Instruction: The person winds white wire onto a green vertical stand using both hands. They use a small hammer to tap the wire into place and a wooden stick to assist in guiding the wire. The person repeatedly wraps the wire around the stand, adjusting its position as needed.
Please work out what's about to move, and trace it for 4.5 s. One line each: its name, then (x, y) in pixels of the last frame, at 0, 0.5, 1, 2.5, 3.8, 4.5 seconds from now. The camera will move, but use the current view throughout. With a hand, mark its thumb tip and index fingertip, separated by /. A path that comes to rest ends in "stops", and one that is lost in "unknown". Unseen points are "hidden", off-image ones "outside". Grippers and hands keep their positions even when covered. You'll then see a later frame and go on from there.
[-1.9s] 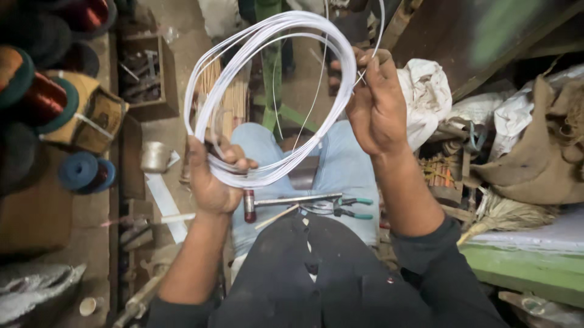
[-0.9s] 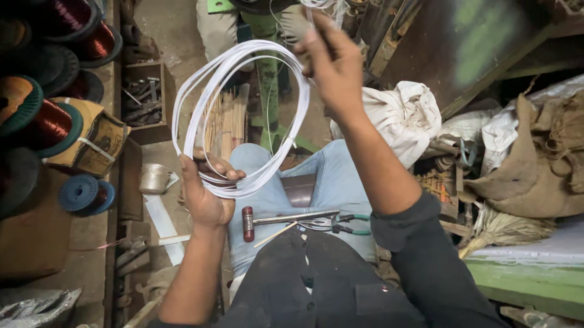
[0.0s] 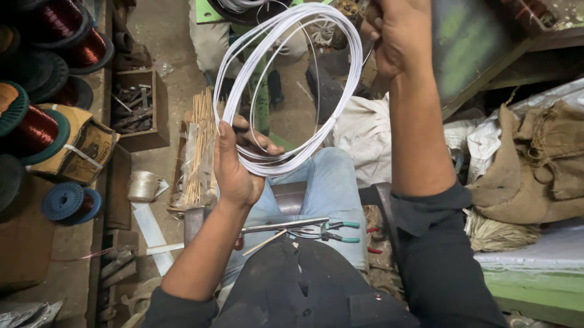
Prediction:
coil of white wire: (287, 89) (292, 134) (250, 128) (228, 137) (238, 130) (238, 153)
left hand: (219, 130)/(244, 128) (212, 161)/(240, 161) (162, 169)/(194, 175) (132, 182)/(162, 205) (162, 194)/(193, 189) (154, 203)/(188, 201)
right hand: outside (396, 68)/(382, 43) (342, 118)/(338, 110) (314, 86)/(303, 73) (315, 81)/(308, 56) (301, 79)/(321, 46)

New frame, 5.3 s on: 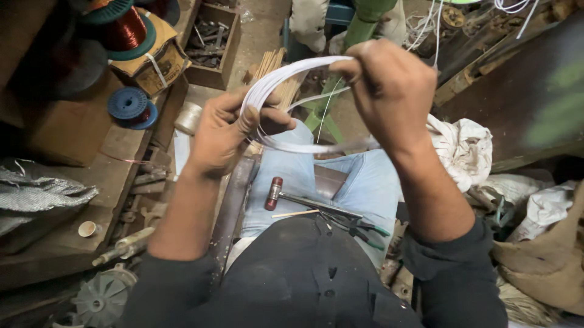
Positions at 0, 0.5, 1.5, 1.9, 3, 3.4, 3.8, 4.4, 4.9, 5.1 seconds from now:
coil of white wire: (315, 105) (313, 90) (354, 95) (336, 80) (335, 117) (325, 115) (312, 111) (309, 126) (328, 118) (326, 115)
left hand: (253, 119)/(275, 102) (270, 100)/(278, 9) (304, 82)/(315, 23) (266, 62)/outside (229, 100)/(255, 101) (247, 112)/(266, 118) (248, 121)/(270, 121) (255, 138)/(281, 127) (272, 107)/(296, 76) (268, 91)/(297, 41)
right hand: (338, 63)/(356, 61) (320, 162)/(361, 53) (310, 141)/(321, 132) (326, 144)/(342, 134) (344, 163)/(360, 159) (317, 119)/(327, 72) (302, 105)/(305, 76) (304, 101)/(299, 74) (317, 64)/(339, 73) (312, 86)/(333, 58)

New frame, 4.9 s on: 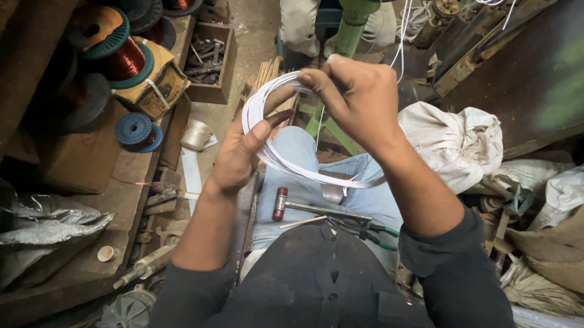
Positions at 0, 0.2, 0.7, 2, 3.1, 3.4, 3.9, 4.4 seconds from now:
coil of white wire: (319, 129) (316, 127) (315, 108) (341, 99) (366, 85) (384, 79) (397, 72) (394, 64)
left hand: (262, 126)/(284, 91) (253, 113)/(280, 58) (255, 80)/(278, 37) (297, 87)/(303, 38) (327, 22)/outside outside outside outside
right hand: (303, 77)/(327, 83) (300, 99)/(318, 70) (338, 153)/(334, 90) (336, 151)/(347, 150) (391, 96)/(397, 51) (399, 89)/(407, 49) (418, 73)/(431, 29) (423, 78)/(429, 29)

